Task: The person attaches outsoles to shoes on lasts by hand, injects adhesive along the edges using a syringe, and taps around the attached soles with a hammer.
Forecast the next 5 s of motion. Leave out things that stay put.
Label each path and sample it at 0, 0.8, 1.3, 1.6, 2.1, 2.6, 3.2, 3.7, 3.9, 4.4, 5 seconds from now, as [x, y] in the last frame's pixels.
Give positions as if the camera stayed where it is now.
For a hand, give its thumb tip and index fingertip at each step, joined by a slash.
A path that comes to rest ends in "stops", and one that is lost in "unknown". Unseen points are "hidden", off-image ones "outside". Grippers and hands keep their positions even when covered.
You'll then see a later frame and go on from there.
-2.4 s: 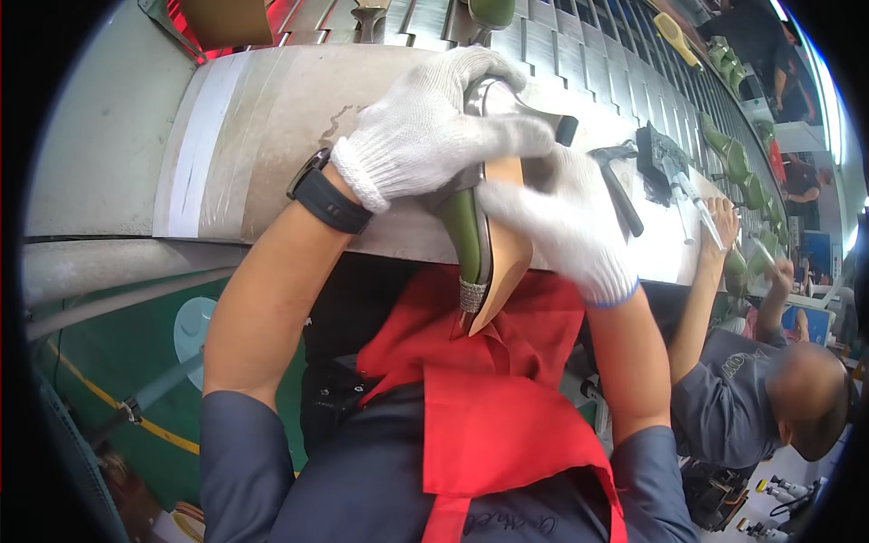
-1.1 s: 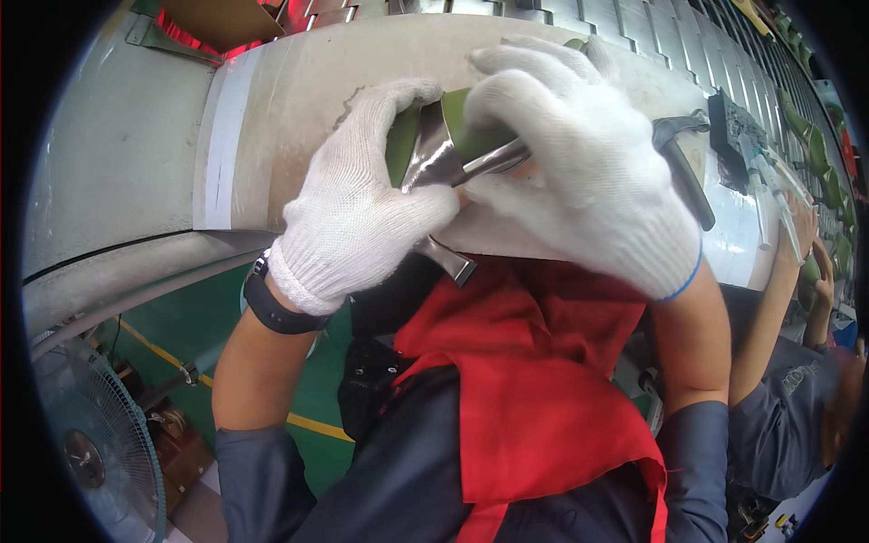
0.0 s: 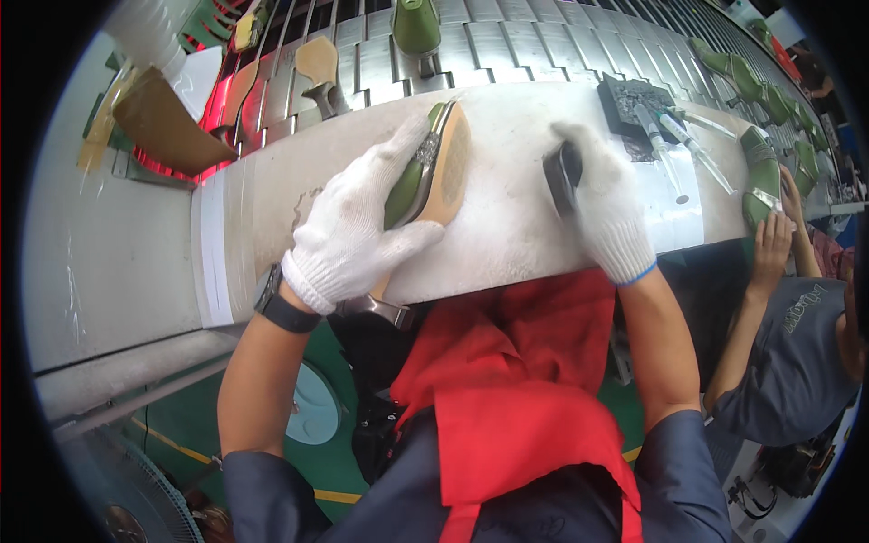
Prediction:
green-lasted silver heeled sandal with tan sole: [414, 204] [424, 181] [424, 187] [410, 188] [381, 211] [383, 199] [415, 191] [408, 196] [404, 187] [400, 187] [317, 162]
cobbler's hammer: [563, 176] [504, 134] [456, 123] [439, 245] [418, 270] [416, 296] [476, 164] [468, 92] [447, 133] [485, 93] [491, 186]
left hand: [424, 223]/[415, 116] [419, 240]/[412, 134] [423, 241]/[411, 130] [414, 226]/[402, 123] [356, 218]/[366, 168] [364, 217]/[370, 166] [436, 215]/[407, 135] [420, 216]/[393, 160] [420, 205]/[401, 152] [413, 203]/[388, 143] [376, 187]/[332, 63]
right hand: [565, 173]/[557, 127] [474, 168]/[462, 140] [457, 162]/[444, 134] [437, 244]/[417, 211] [431, 263]/[410, 222] [410, 313]/[385, 271] [482, 194]/[470, 154] [491, 112]/[478, 99] [448, 176]/[438, 137] [456, 97]/[446, 93] [470, 172]/[462, 114]

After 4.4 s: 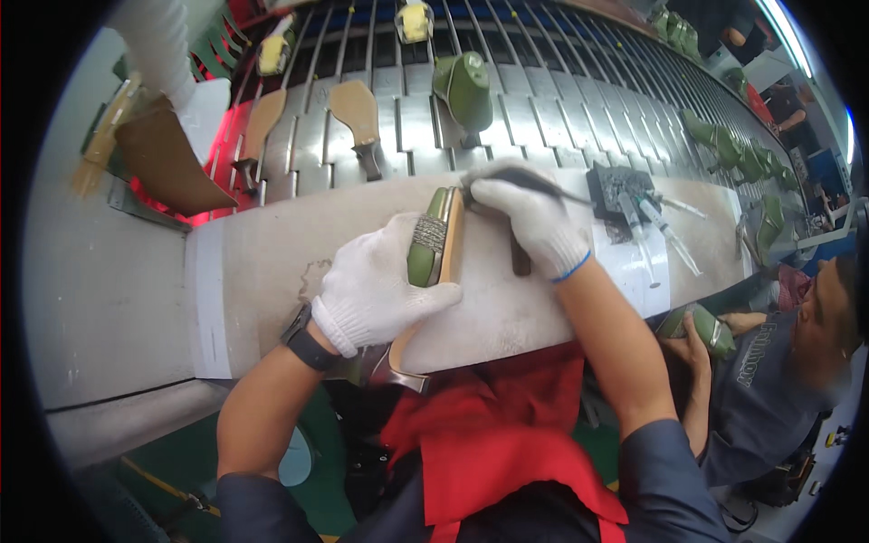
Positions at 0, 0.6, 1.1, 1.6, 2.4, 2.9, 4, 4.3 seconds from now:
green-lasted silver heeled sandal with tan sole: [429, 265] [411, 260] [468, 353] [374, 363] [346, 324] [354, 314] [360, 327] [348, 325]
cobbler's hammer: [519, 190] [593, 307] [648, 310] [517, 446] [434, 381] [468, 465] [368, 263] [397, 243]
left hand: [443, 281]/[419, 220] [459, 288]/[443, 173] [488, 343]/[498, 224] [436, 412]/[425, 388] [393, 364]/[378, 358] [397, 364]/[383, 352] [421, 376]/[388, 370] [401, 369]/[382, 364]
right hand: [482, 182]/[472, 175] [540, 285]/[532, 233] [575, 317]/[548, 231] [486, 452]/[467, 421] [431, 395]/[408, 375] [438, 457]/[417, 439] [377, 297]/[380, 278] [376, 289]/[348, 266]

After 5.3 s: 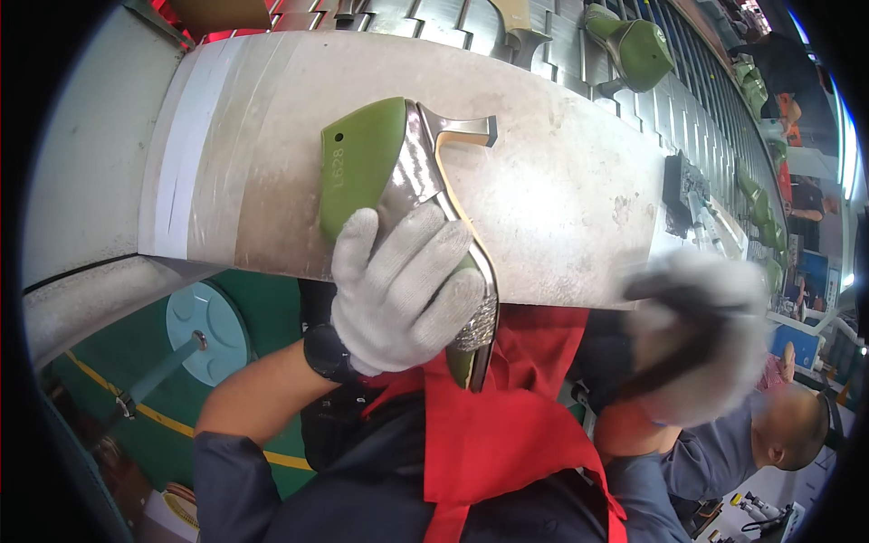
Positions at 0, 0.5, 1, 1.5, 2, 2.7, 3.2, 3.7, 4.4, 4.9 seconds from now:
green-lasted silver heeled sandal with tan sole: [414, 197] [415, 180] [372, 299] [442, 381] [460, 352] [440, 342] [448, 341] stops
cobbler's hammer: [679, 333] [575, 361] [599, 205] stops
glue syringe: [719, 247] [719, 247] [719, 247] [714, 239] [740, 279] [552, 394] [553, 355] [549, 337] [556, 349] [573, 369]
left hand: [456, 278]/[468, 272] [446, 258]/[461, 243] [461, 321]/[409, 116] [481, 372]/[458, 305] [490, 393]/[455, 300] [459, 378]/[421, 304] [464, 377]/[427, 297] [463, 379]/[432, 301] [463, 378]/[429, 300] [465, 379]/[430, 294]
right hand: [750, 303]/[681, 261] [531, 344]/[509, 310] [641, 229]/[656, 213] [700, 244]/[717, 220] [730, 299]/[735, 271] [608, 529]/[561, 418] [665, 464]/[557, 374] [682, 413]/[565, 351] [683, 421]/[577, 372] [691, 432]/[590, 396]

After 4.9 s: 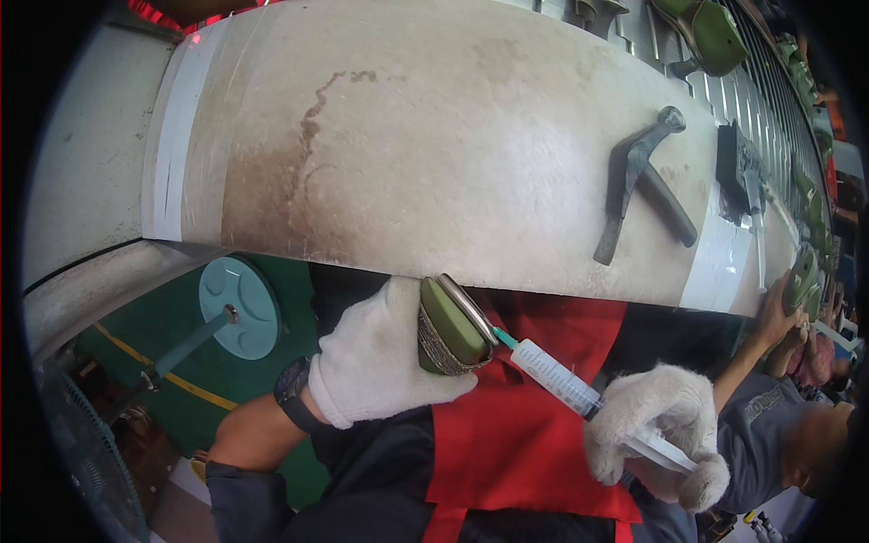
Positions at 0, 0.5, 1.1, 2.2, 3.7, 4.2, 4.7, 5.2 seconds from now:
green-lasted silver heeled sandal with tan sole: [454, 329] [446, 327] [435, 335] [469, 336] [476, 383] [586, 444] [589, 451] [577, 414]
glue syringe: [577, 394] [583, 413] [749, 324] [573, 418] [803, 277] [789, 264] stops
left hand: [467, 374]/[433, 274] [462, 372]/[429, 284] [455, 380]/[419, 276] [490, 395]/[471, 295] [493, 420]/[473, 293] [555, 439]/[598, 364] [548, 443]/[592, 375] [551, 421]/[575, 333]
right hand: [706, 501]/[600, 423] [693, 520]/[602, 440] [726, 356]/[740, 301] outside/[573, 464] [816, 262]/[795, 230] [551, 468]/[624, 420] [554, 467]/[617, 439] [547, 435]/[613, 397]

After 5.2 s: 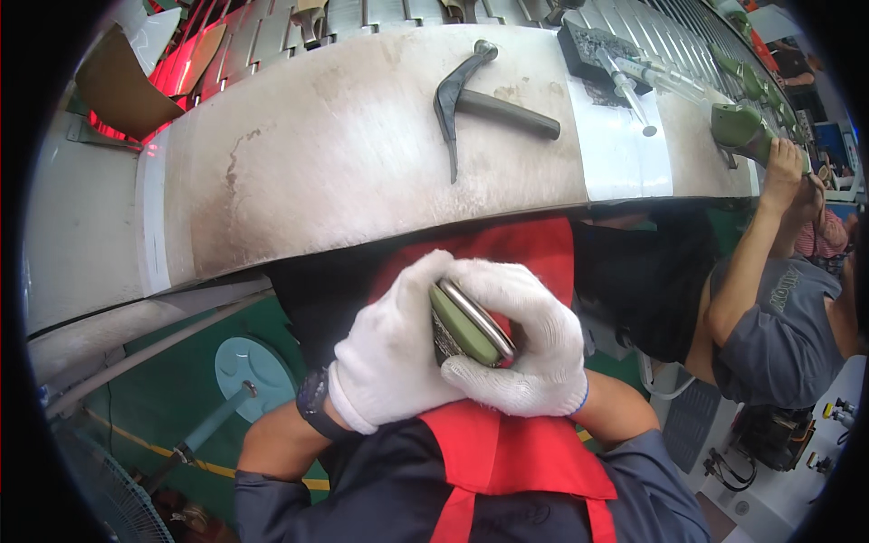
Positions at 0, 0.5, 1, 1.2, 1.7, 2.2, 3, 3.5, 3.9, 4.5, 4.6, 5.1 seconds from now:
green-lasted silver heeled sandal with tan sole: [468, 326] [434, 305] [372, 323] [357, 319] [365, 304] [419, 248] [283, 206] [129, 224] stops
tan outsole with heel: [310, 16] [310, 16] [310, 16] [310, 16] [310, 16] [310, 16] [310, 16] [310, 16] [310, 16] outside outside [388, 6]
left hand: [480, 357]/[445, 253] [469, 351]/[422, 248] [369, 297]/[396, 237] [349, 292]/[371, 214] [357, 272]/[369, 224] [280, 242]/[333, 219] [394, 361]/[256, 218] [120, 262]/[119, 231] [118, 261]/[80, 264] [318, 76]/[308, 48] [321, 57]/[309, 32] outside
right hand: [453, 361]/[468, 281] [429, 344]/[434, 271] [441, 380]/[416, 285] [440, 399]/[424, 315] [447, 407]/[414, 359] [528, 334]/[454, 270] [339, 321]/[339, 191] [337, 185]/[328, 148] [325, 180]/[337, 151] outside [439, 6]/[441, 9] [419, 45]/[424, 26]

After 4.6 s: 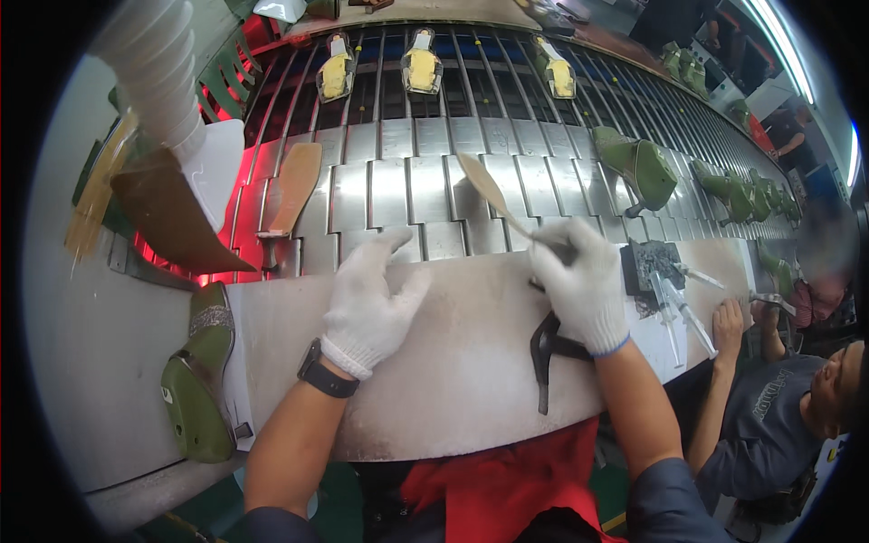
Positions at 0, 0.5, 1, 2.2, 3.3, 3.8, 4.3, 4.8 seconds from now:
tan outsole with heel: [505, 208] [497, 224] [507, 224] [557, 264] [521, 295] [533, 422] [524, 510] outside
green-lasted sandal upper with yellow glued bottom: [422, 65] [413, 52] [407, 121] [361, 368] [360, 374] [287, 463] [418, 527] outside
left hand: [423, 267]/[406, 227] [438, 74]/[382, 52] [417, 162]/[353, 115] [351, 408]/[296, 385] [341, 420]/[296, 403] [219, 434]/[181, 373] [411, 495]/[393, 417] outside/[426, 493]
right hand: [542, 242]/[539, 237] [523, 287]/[529, 267] [536, 258]/[535, 242] [498, 339]/[529, 294] [487, 340]/[484, 342] [569, 475]/[567, 450] [520, 514]/[498, 504] outside/[429, 521]

